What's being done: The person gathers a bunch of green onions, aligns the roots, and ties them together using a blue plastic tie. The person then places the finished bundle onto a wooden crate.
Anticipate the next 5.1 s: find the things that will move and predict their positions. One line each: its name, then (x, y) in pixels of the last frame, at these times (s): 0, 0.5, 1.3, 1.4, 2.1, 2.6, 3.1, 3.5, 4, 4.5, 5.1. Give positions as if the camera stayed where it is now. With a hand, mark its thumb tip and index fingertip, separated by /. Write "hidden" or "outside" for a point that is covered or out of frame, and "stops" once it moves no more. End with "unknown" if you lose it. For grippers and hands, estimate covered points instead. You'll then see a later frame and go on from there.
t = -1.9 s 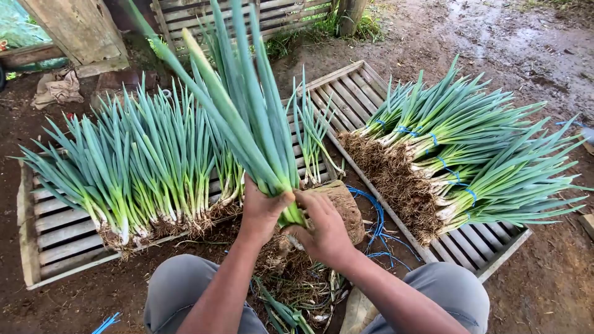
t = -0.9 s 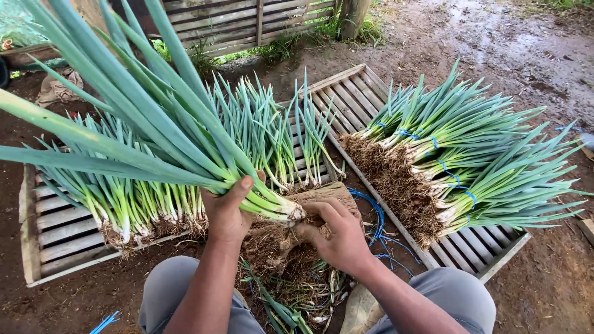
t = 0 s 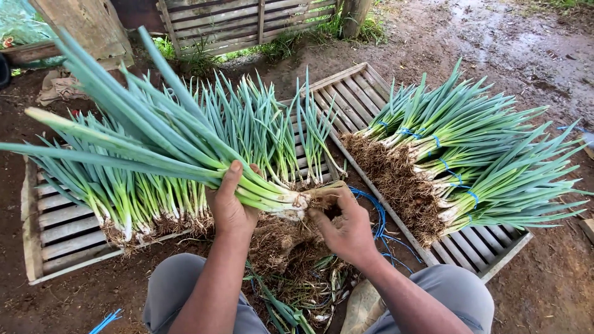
left hand: (240, 162)/(222, 155) (242, 163)/(222, 156) (243, 164)/(218, 158) (243, 164)/(217, 158) (233, 162)/(207, 158) (236, 164)/(212, 155) (250, 168)/(224, 152) (243, 162)/(215, 152) (235, 162)/(213, 158) (242, 162)/(216, 155) (241, 184)/(220, 153)
right hand: (312, 212)/(321, 200) (324, 206)/(327, 194) (320, 203)/(327, 192) (310, 213)/(320, 194) (314, 219)/(321, 192) (315, 218)/(315, 188) (300, 235)/(309, 185) (314, 215)/(320, 183) (317, 208)/(323, 186) (327, 220)/(316, 201) (306, 235)/(307, 183)

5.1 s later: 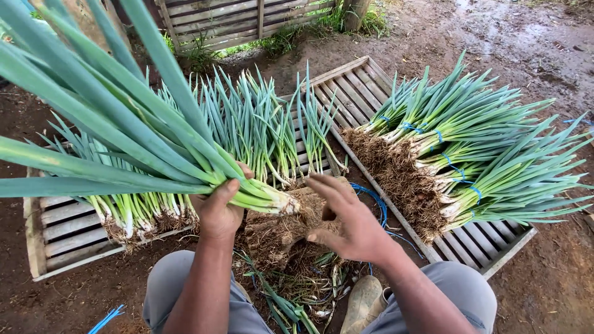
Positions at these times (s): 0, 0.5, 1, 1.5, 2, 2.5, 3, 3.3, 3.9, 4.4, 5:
bunch of green onions: (176, 148) (186, 154) (187, 153) (190, 151) (126, 165) (162, 161) (148, 162) (160, 166) (138, 167) (169, 158) (169, 157)
left hand: (239, 182)/(217, 151) (249, 193)/(237, 166) (257, 190)/(238, 164) (256, 176)/(228, 154) (183, 163)/(153, 150) (220, 164)/(192, 160) (205, 164)/(173, 159) (217, 163)/(177, 162) (196, 156)/(161, 158) (224, 165)/(189, 157) (225, 170)/(198, 156)
right hand: (305, 233)/(305, 180) (313, 217)/(306, 209) (314, 215)/(310, 208) (317, 205)/(315, 198) (317, 237)/(313, 232) (311, 199)/(307, 192) (310, 209)/(310, 208) (290, 217)/(289, 204) (310, 225)/(311, 218) (315, 203)/(316, 184) (328, 213)/(322, 200)

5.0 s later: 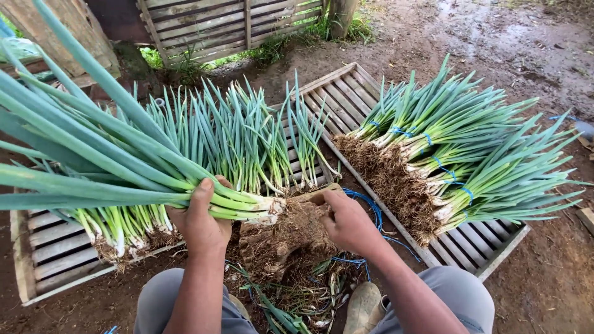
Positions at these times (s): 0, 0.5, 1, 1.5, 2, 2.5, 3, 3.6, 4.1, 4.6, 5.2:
bunch of green onions: (153, 172) (229, 152) (263, 154) (257, 153) (244, 153) (245, 160) (239, 162) (121, 147) (126, 146) (146, 140) (172, 135)
single green onion: (315, 144) (315, 144) (315, 144) (315, 144) (315, 144) (315, 144) (315, 144) (315, 144) (315, 144) (312, 139) (313, 115)
left hand: (212, 181)/(184, 168) (281, 190)/(258, 165) (317, 217)/(303, 183) (300, 209)/(289, 183) (293, 197)/(268, 175) (293, 201)/(274, 182) (295, 202)/(281, 192) (197, 178)/(179, 158) (183, 171)/(173, 153) (198, 169)/(191, 151) (223, 173)/(218, 149)
right hand: (320, 219)/(314, 205) (293, 226)/(293, 183) (295, 227)/(296, 187) (299, 226)/(294, 184) (285, 247)/(288, 215) (289, 249)/(296, 224) (290, 248)/(293, 218) (338, 210)/(359, 195) (358, 182)/(359, 186) (325, 170)/(331, 158) (310, 148)/(314, 146)

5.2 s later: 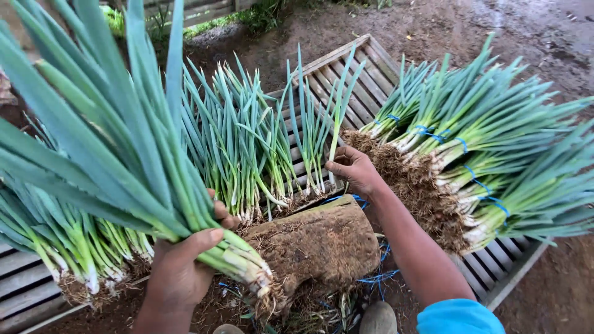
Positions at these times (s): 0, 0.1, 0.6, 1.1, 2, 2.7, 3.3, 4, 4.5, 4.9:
bunch of green onions: (144, 186) (145, 200) (136, 266) (99, 301) (78, 291) (137, 235) (158, 227) (227, 245) (249, 246) (229, 231)
single green onion: (336, 130) (333, 133) (253, 272) (211, 330) (199, 318) (222, 280) (241, 283) hidden hidden hidden
left hand: (221, 236)/(213, 198) (226, 250)/(219, 210) (243, 329)/(240, 266) outside/(221, 287) (210, 307)/(190, 281) (233, 275)/(222, 248) (249, 279)/(236, 243) (301, 310)/(303, 247) (308, 324)/(321, 268) (294, 268)/(288, 231)
right hand: (326, 166)/(331, 162) (323, 177)/(329, 171) (308, 308)/(296, 296) outside outside (334, 299)/(337, 280) (362, 305)/(358, 293) outside/(316, 313) (327, 328)/(301, 305) (337, 315)/(321, 298)

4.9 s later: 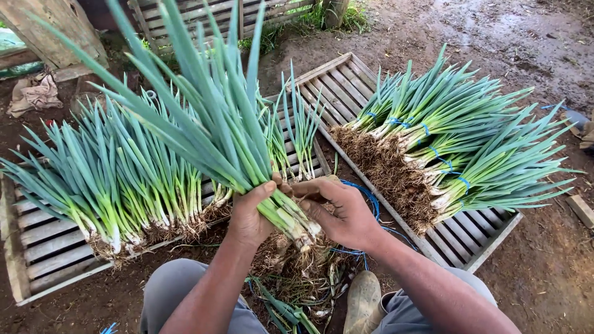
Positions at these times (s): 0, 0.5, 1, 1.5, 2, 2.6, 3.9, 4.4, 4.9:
bunch of green onions: (227, 148) (155, 145) (99, 160) (110, 145) (111, 149) (111, 147) (207, 155) (227, 156) (212, 150)
single green onion: hidden hidden (260, 164) (260, 164) (260, 164) (259, 142) (264, 149) (268, 154) hidden
left hand: (275, 185)/(271, 164) (215, 174)/(209, 151) (161, 178)/(157, 160) (167, 169)/(168, 154) (165, 173)/(167, 159) (168, 176)/(170, 161) (253, 209)/(259, 168) (273, 197)/(273, 180) (260, 193)/(256, 170)
right hand: (302, 202)/(289, 187) (274, 218)/(260, 198) (297, 184)/(296, 164) (281, 188)/(280, 181) (306, 181)/(298, 172) (256, 164)/(253, 165) (267, 232)/(259, 180) (281, 222)/(260, 194) (288, 212)/(278, 204)

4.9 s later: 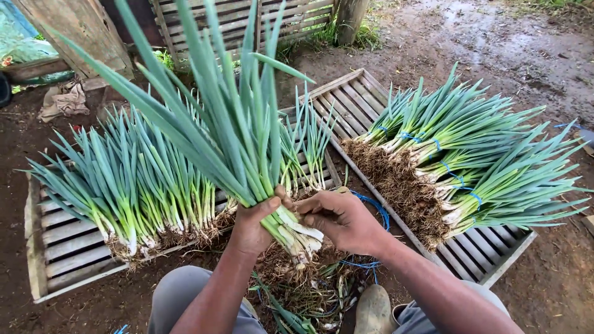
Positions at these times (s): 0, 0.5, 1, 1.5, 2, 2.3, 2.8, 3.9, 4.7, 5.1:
bunch of green onions: (237, 158) (228, 158) (207, 157) (215, 162) (242, 170) (243, 172) (246, 172) (191, 164) (187, 180) (181, 184)
left hand: (279, 200)/(275, 178) (270, 197)/(262, 174) (253, 188)/(245, 169) (270, 192)/(251, 165) (288, 210)/(289, 174) (292, 206)/(275, 181) (290, 198)/(281, 187) (246, 185)/(231, 176) (240, 194)/(226, 182) (236, 205)/(220, 192)
right hand: (306, 219)/(297, 211) (296, 233)/(288, 224) (302, 219)/(293, 215) (294, 241)/(294, 199) (304, 242)/(296, 203) (302, 240)/(300, 214) (295, 243)/(299, 222) (356, 225)/(371, 208) (365, 274)/(366, 278) (360, 279)/(359, 281)

